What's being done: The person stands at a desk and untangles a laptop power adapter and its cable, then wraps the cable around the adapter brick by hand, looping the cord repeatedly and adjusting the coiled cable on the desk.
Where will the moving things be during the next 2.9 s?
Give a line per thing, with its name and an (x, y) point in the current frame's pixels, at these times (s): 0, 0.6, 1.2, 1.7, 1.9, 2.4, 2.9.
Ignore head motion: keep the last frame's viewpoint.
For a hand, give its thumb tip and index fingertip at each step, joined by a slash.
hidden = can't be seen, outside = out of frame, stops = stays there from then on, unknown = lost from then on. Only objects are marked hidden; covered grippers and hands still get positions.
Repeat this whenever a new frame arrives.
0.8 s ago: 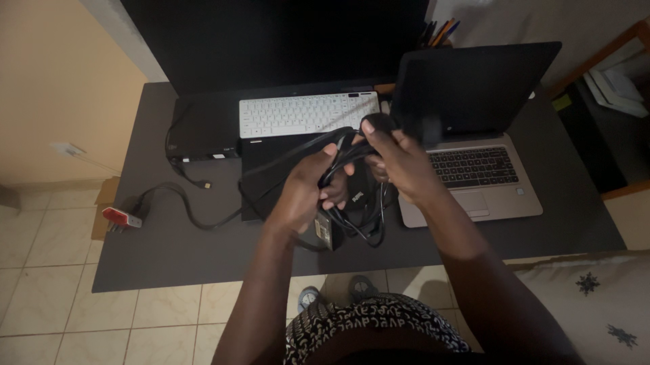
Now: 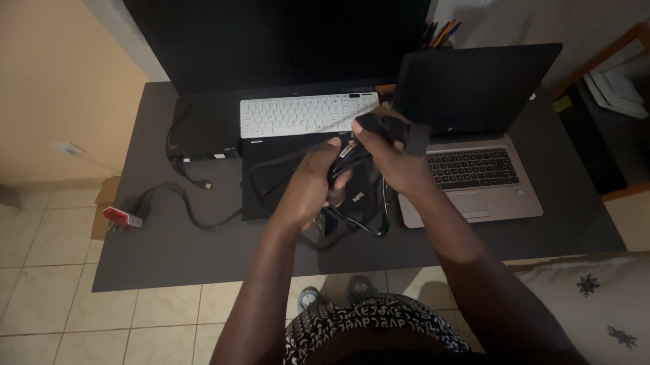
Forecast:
black laptop power adapter with cable: (345, 182) (346, 177) (337, 179) (330, 176) (330, 175) (331, 173) (325, 171)
left hand: (333, 139)/(338, 179) (322, 128)/(336, 171) (293, 128)/(302, 163) (277, 122)/(293, 161) (279, 118)/(297, 160) (272, 112)/(295, 158) (263, 110)/(285, 156)
right hand: (355, 129)/(361, 134) (364, 121)/(367, 130) (352, 162)/(350, 150) (348, 144)/(347, 138) (350, 142)/(348, 135) (348, 139)/(347, 135) (348, 146)/(353, 156)

